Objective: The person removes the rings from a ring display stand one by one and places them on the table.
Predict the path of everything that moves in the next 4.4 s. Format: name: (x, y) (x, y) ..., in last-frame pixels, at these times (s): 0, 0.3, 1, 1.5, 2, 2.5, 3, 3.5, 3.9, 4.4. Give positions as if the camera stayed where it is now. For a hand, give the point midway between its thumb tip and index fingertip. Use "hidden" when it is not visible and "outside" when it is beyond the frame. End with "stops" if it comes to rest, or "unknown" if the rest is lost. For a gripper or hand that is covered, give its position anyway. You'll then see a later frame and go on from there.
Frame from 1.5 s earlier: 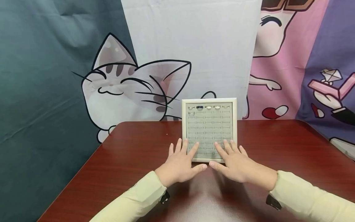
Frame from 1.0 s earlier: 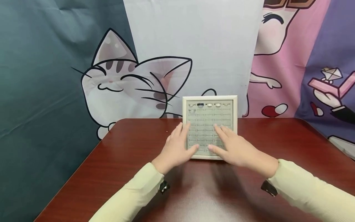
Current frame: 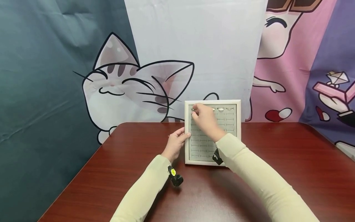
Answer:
thin gold ring: (193, 110) (193, 109) (193, 110) (194, 111) (201, 112) (217, 120) (236, 131) (252, 139) (257, 145) (260, 152)
right hand: (193, 110) (193, 110) (195, 112) (196, 113) (204, 114) (220, 124) (239, 134) (255, 143) (258, 149) (261, 158)

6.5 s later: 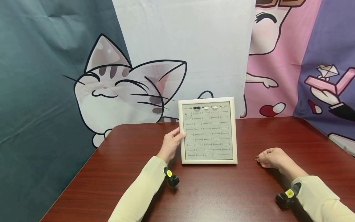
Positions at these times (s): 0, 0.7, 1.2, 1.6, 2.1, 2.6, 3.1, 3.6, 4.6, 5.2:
right hand: (259, 161) (241, 137) (224, 124) (214, 120) (206, 114) (198, 109) stops

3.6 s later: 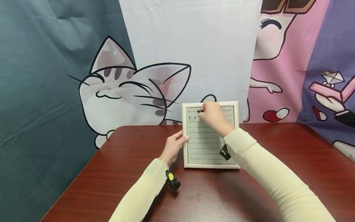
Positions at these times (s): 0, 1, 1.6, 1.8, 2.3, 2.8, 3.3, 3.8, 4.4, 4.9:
wide black ring: (200, 112) (199, 112) (200, 111) (200, 111) (202, 110) (206, 109) (212, 109) (219, 110) (227, 112) (234, 116)
right hand: (203, 113) (203, 113) (203, 113) (203, 113) (205, 114) (210, 113) (215, 114) (221, 115) (230, 118) (237, 121)

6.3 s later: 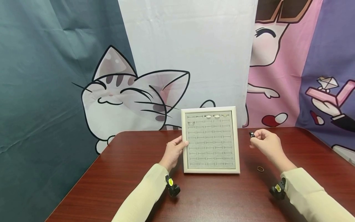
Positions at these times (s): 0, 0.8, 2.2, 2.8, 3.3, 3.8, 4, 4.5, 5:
wide black ring: (252, 134) (260, 142) (270, 160) (268, 165) (267, 167) stops
right hand: (255, 140) (262, 147) (274, 167) (273, 172) (272, 174) (272, 174) (272, 172) (265, 161) (251, 144)

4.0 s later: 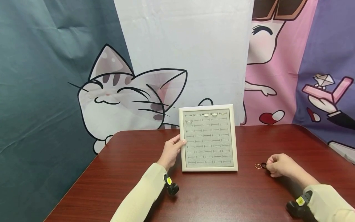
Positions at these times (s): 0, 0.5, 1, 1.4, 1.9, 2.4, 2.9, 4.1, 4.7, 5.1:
right hand: (269, 170) (262, 158) (248, 142) (237, 131) (225, 121) (214, 120) (210, 118) stops

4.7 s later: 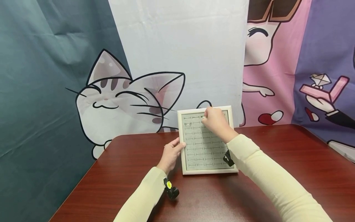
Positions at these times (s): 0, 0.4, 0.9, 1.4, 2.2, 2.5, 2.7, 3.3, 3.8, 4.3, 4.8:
white band ring: (204, 117) (204, 117) (204, 117) (204, 117) (205, 116) (205, 116) (205, 116) (212, 117) (220, 121) (228, 127) (241, 134)
right hand: (207, 119) (206, 119) (207, 118) (207, 119) (208, 119) (208, 119) (209, 119) (215, 121) (223, 125) (232, 131) (245, 138)

